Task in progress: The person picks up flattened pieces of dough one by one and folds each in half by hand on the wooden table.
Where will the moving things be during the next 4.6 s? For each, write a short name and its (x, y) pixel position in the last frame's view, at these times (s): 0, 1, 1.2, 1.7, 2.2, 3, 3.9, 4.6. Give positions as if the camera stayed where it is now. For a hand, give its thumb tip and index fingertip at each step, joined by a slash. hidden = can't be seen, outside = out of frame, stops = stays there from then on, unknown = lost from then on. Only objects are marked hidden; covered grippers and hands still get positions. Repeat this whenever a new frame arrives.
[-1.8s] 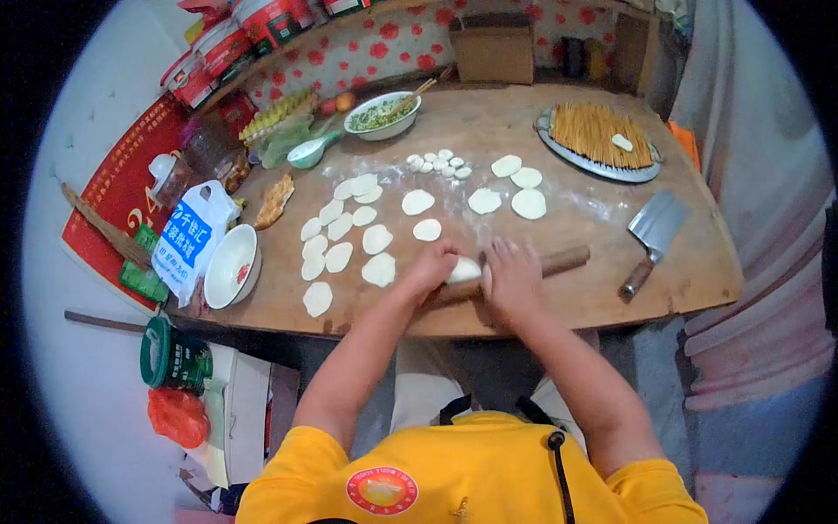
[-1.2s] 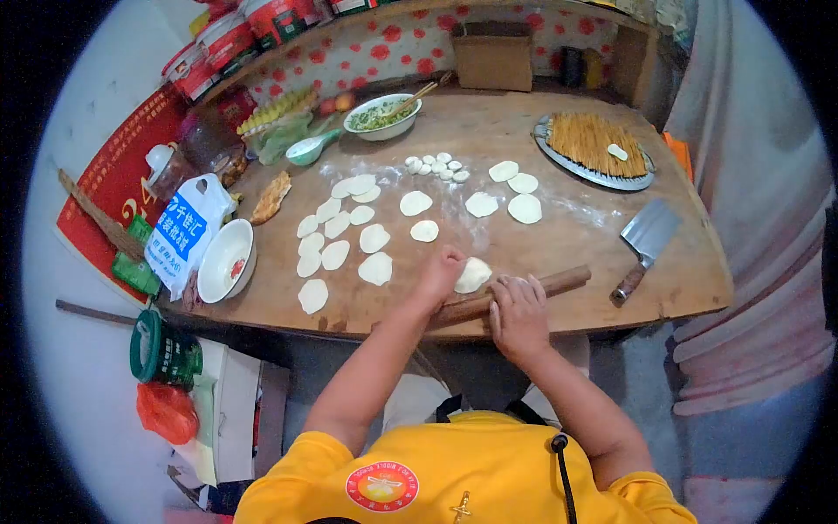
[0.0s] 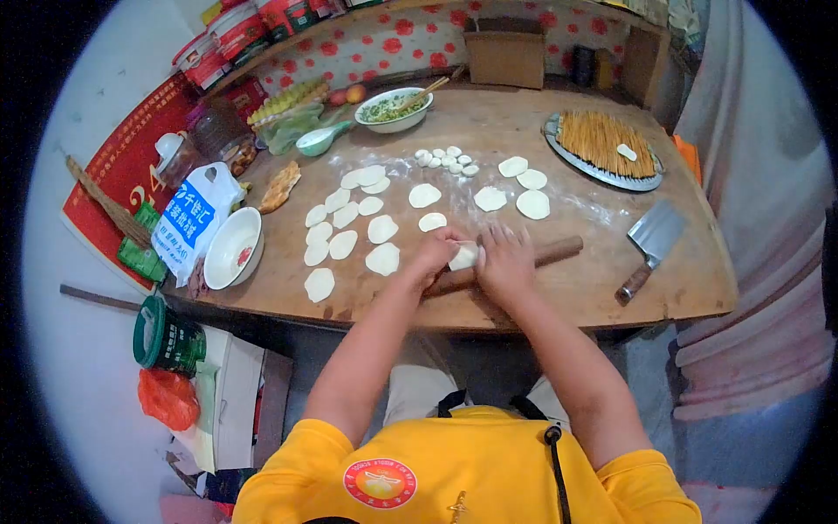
wooden rolling pin: (482, 272) (482, 284) (483, 281) (497, 275) (489, 281) (504, 283) (500, 272) (492, 273)
flat round dough wrapper: (462, 257) (427, 217) (403, 170) (402, 174) stops
white dough piece: (424, 160) (424, 160) (424, 160) (434, 161) (487, 229) hidden (475, 264) (479, 259)
left hand: (459, 252)/(465, 244) (419, 203)/(421, 202) (390, 166)/(391, 164) (430, 165)/(422, 158) (485, 222)/(483, 225) (492, 259)/(488, 260) (477, 258)/(471, 260) (477, 258)/(473, 255)
right hand: (484, 254)/(489, 227) (485, 270)/(489, 255) (486, 268)/(487, 252) (487, 269)/(491, 252) (487, 274)/(495, 268) (506, 262)/(511, 245) (500, 255)/(503, 235) (500, 250)/(502, 232)

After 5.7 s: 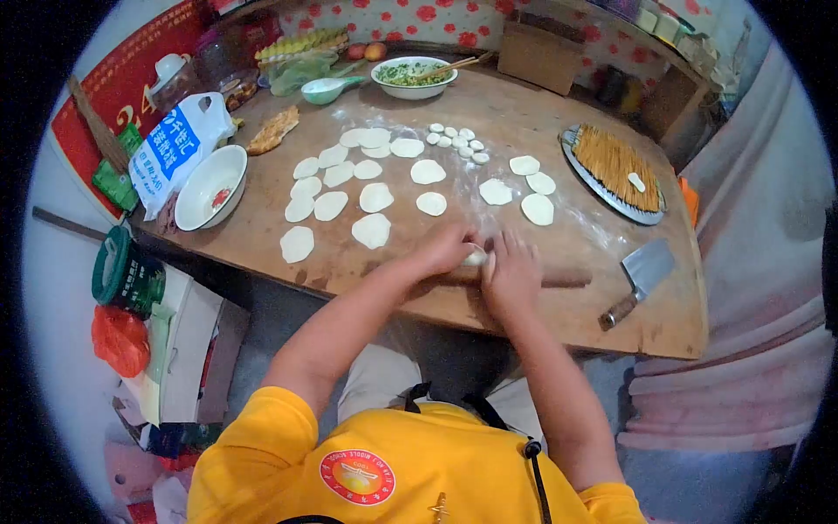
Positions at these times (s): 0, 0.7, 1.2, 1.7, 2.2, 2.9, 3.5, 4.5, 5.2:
wooden rolling pin: (479, 275) (479, 289) (477, 272) (474, 258) (475, 267) (474, 273) (474, 263) (470, 295) (471, 288)
white dough piece: (474, 257) (461, 251) (472, 255) (473, 241) (472, 252) (470, 251) (453, 257) (467, 247) (450, 241)
left hand: (471, 252)/(470, 248) (455, 233)/(454, 233) (473, 243)/(475, 241) (469, 236)/(467, 235) (470, 244)/(471, 244) (468, 244)/(470, 236) (448, 241)/(457, 237) (465, 239)/(466, 222) (452, 232)/(455, 216)
right hand: (492, 255)/(499, 234) (492, 292)/(502, 264) (488, 252)/(494, 230) (486, 237)/(494, 221) (483, 249)/(493, 225) (480, 264)/(492, 238) (479, 241)/(490, 217) (478, 303)/(489, 273) (478, 287)/(484, 261)

